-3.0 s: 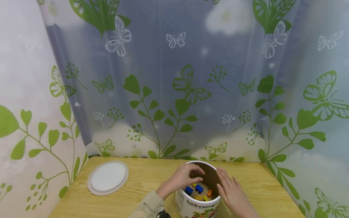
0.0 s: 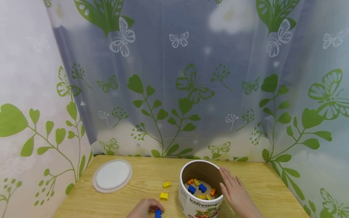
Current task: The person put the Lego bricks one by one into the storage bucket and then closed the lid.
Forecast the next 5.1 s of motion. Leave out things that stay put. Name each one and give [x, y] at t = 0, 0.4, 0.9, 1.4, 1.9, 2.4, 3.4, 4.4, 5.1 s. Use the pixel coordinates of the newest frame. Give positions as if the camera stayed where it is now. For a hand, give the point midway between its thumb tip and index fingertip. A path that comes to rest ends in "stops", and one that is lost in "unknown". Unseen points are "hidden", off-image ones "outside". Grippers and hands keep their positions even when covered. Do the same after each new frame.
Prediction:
blue Lego brick: [158, 214] [157, 207] [156, 192] [158, 183] [162, 178] [172, 172] [199, 172] [203, 176] [199, 191]
left hand: [164, 210] [163, 203] [161, 188] [163, 180] [167, 176] [176, 170] [202, 170] [206, 174] [201, 166]

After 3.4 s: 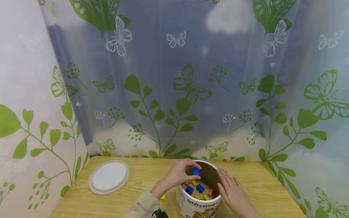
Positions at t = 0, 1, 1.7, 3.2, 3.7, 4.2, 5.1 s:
blue Lego brick: [196, 172] [201, 176] [197, 190] stops
yellow Lego brick: [163, 197] [163, 197] [163, 197] [163, 197] [161, 197] [160, 191] [163, 177]
left hand: [200, 171] [204, 174] [198, 166] [168, 188] [166, 194] [165, 188] [168, 174]

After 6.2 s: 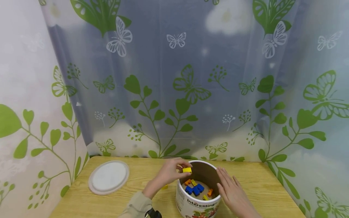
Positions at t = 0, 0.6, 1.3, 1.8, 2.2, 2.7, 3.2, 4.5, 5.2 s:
yellow Lego brick: [187, 170] [199, 175] [201, 195] stops
yellow Lego brick: [165, 185] [165, 185] [165, 185] [165, 185] [165, 185] [165, 185] [164, 184] [165, 173] [176, 169]
left hand: [191, 168] [201, 173] [201, 173] [190, 164] [178, 162] [170, 173] [168, 181] [168, 171] [179, 167]

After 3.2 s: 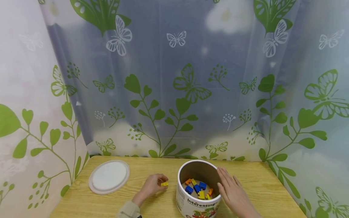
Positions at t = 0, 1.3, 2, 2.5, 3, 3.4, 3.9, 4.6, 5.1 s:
yellow Lego brick: [164, 183] [165, 173] [176, 169] [189, 170] [195, 174] [196, 176] [195, 194] stops
left hand: [168, 181] [169, 170] [179, 167] [191, 167] [197, 171] [197, 173] [197, 171] [191, 167] [176, 164]

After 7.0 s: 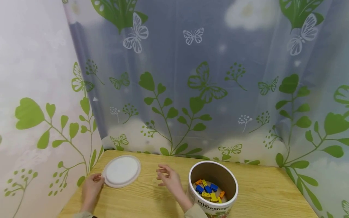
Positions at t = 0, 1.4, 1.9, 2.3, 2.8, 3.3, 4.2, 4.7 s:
round white bucket lid: [122, 171] [141, 185] [143, 190] [143, 190] [140, 178] [144, 168] [187, 161] [195, 168]
left hand: [107, 173] [125, 180] [127, 184] [126, 183] [123, 169] [127, 160] [164, 151] [172, 156]
right hand: [159, 166] [163, 175] [164, 183] [163, 182] [163, 168] [168, 159] [208, 154] [218, 161]

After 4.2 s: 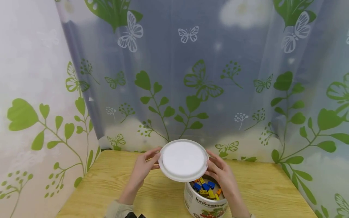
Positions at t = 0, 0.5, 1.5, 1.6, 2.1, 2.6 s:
round white bucket lid: [184, 160] [192, 167] [195, 155] [195, 157] [196, 167] [209, 173]
left hand: [162, 150] [169, 155] [170, 152] [171, 152] [174, 155] [186, 159]
right hand: [205, 152] [215, 159] [218, 156] [217, 156] [218, 161] [228, 168]

